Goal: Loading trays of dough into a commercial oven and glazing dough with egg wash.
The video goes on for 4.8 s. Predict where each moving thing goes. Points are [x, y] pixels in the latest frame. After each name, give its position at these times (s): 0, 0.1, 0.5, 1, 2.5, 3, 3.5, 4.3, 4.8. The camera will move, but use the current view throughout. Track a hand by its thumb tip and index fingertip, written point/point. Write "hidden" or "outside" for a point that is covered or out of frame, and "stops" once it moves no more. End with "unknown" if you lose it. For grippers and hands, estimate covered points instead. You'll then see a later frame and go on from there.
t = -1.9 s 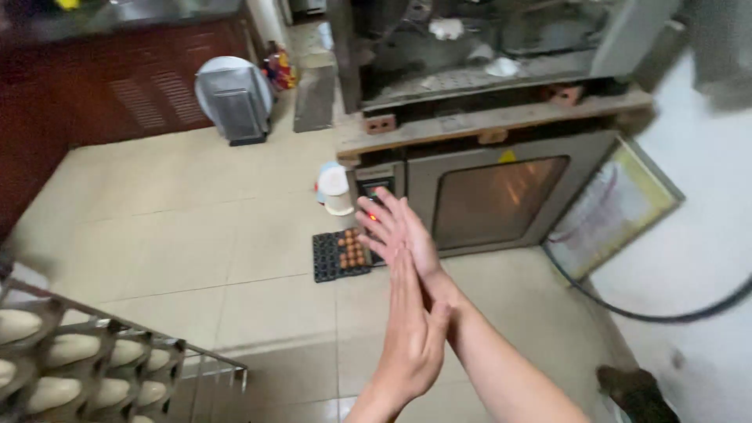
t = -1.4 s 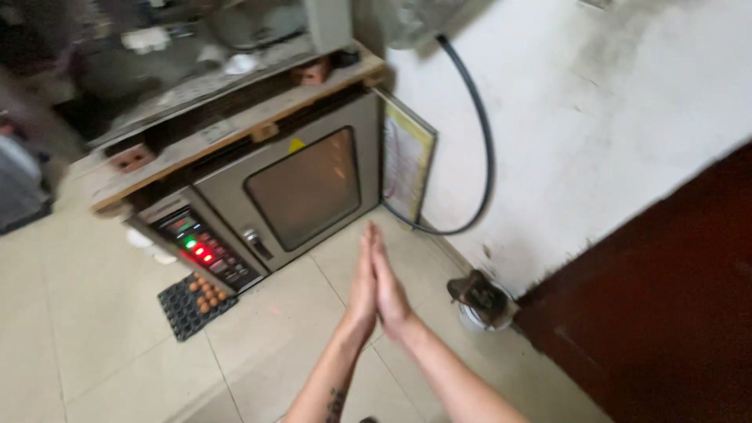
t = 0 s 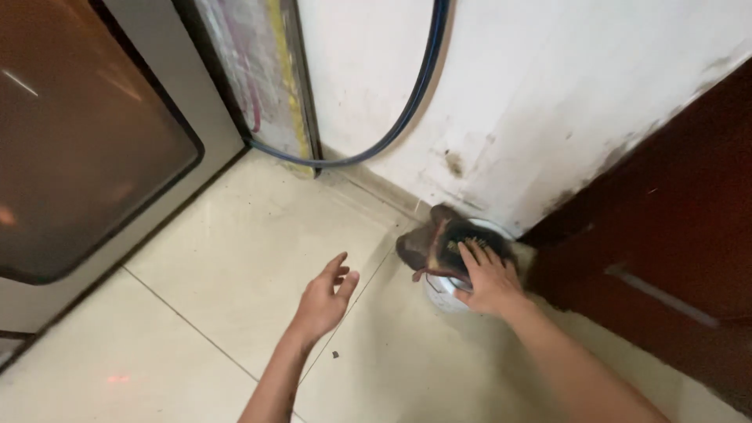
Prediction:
dark worn oven mitts: [452, 247] [448, 247] [375, 224] [44, 368] outside stops
steel oven door with glass window: [82, 141] [82, 141] [82, 141] [82, 141] [55, 146] [52, 124] [36, 141] [64, 184] [77, 188]
left hand: [357, 275]/[345, 258] [348, 278]/[337, 258] [240, 325]/[228, 305] outside outside unknown
right hand: [456, 293]/[460, 244] [463, 282]/[462, 238] [410, 235]/[412, 225] [90, 351]/[52, 336] outside [4, 246]/outside outside [11, 307]/outside [117, 344]/[139, 298]

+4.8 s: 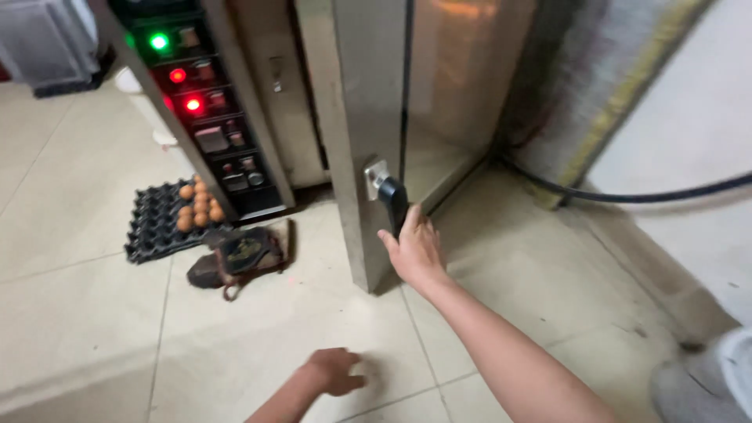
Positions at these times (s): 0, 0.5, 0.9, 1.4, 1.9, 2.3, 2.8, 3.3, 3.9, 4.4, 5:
steel oven door with glass window: [435, 106] [514, 155] [650, 179] [680, 162] [698, 154] [739, 139] stops
white lidded bucket: [717, 382] [717, 382] [750, 393] outside [654, 360] [679, 353] [681, 352] hidden hidden hidden hidden
left hand: [362, 384]/[354, 367] outside/[640, 412] [750, 420]/[711, 405] outside [612, 367]/[603, 373] [628, 364]/[616, 370] [533, 311]/[514, 303] [256, 246]/[240, 254] unknown
right hand: [385, 233]/[415, 209] [524, 265]/[549, 245] [650, 280]/[657, 286] outside outside outside [577, 236]/[570, 234] [438, 127]/[441, 138] [368, 67]/[367, 80] [99, 57]/[108, 83] outside

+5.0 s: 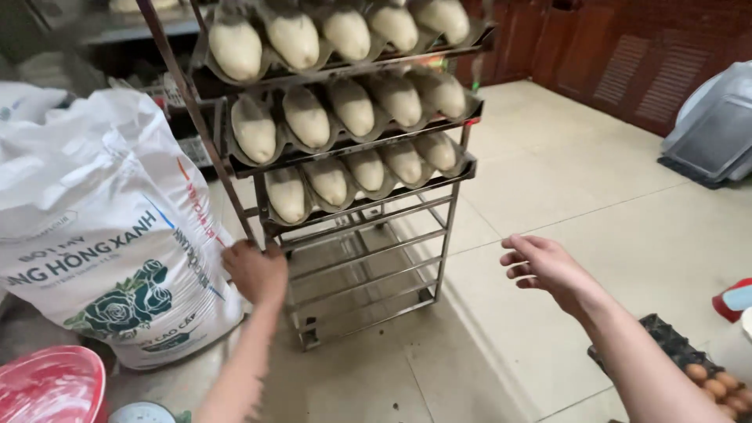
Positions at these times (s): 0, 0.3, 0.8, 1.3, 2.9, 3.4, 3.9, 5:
metal baguette tray of dough: [367, 176] [367, 181] [359, 189] [358, 194] outside outside hidden hidden
left hand: [270, 248]/[252, 246] [348, 232]/[332, 234] [336, 239]/[326, 248] [211, 256]/[248, 256] unknown
right hand: [511, 236]/[507, 246] [474, 235]/[472, 246] [500, 190]/[489, 208] [475, 156]/[463, 190] outside unknown

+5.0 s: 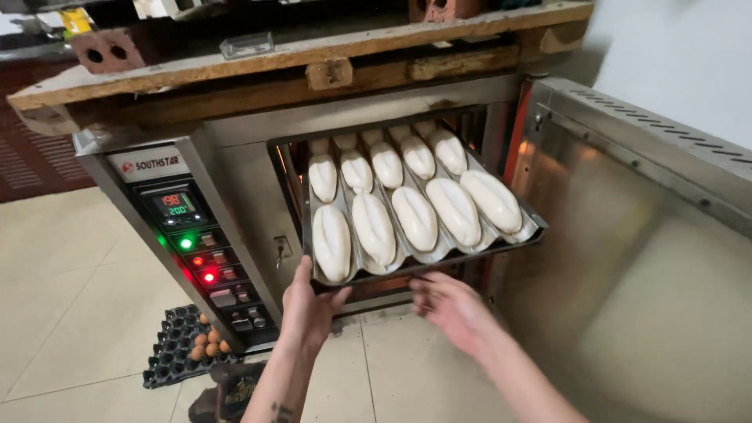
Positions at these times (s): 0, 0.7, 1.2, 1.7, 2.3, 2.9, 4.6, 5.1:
metal baguette tray of dough: [405, 200] [374, 152] [375, 146] [379, 139] stops
metal baguette tray of dough: hidden hidden hidden hidden hidden hidden outside [430, 331]
left hand: [304, 256]/[323, 263] [206, 351]/[214, 334] unknown
right hand: [436, 282]/[432, 278] [382, 173]/[375, 181] [377, 160]/[375, 164] [297, 239]/[303, 256] outside outside outside/[460, 422] [662, 417]/[625, 401]

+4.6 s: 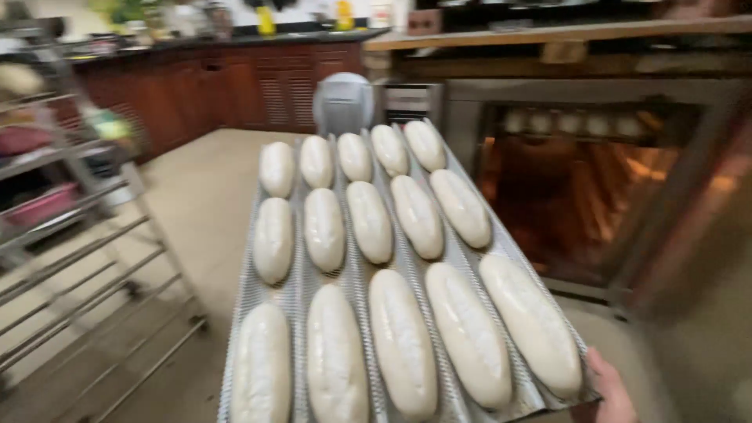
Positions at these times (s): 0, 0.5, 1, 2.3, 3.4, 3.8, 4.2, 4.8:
metal baguette tray of dough: [378, 264] [568, 276] [576, 226] [576, 170] [565, 164] stops
right hand: [597, 358]/[573, 349] outside outside/[740, 340] [559, 194]/[554, 199] [493, 184]/[489, 199] [314, 94]/[305, 120] [110, 57]/[134, 97] [41, 75]/[53, 109]

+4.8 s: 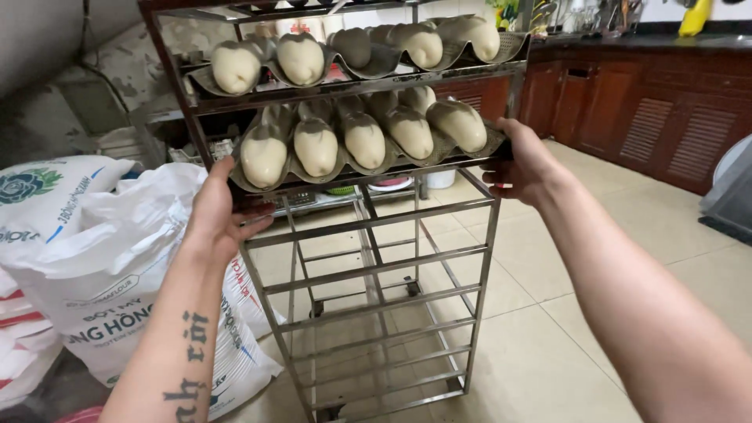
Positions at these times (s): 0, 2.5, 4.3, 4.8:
left hand: [227, 151]/[243, 179] outside unknown

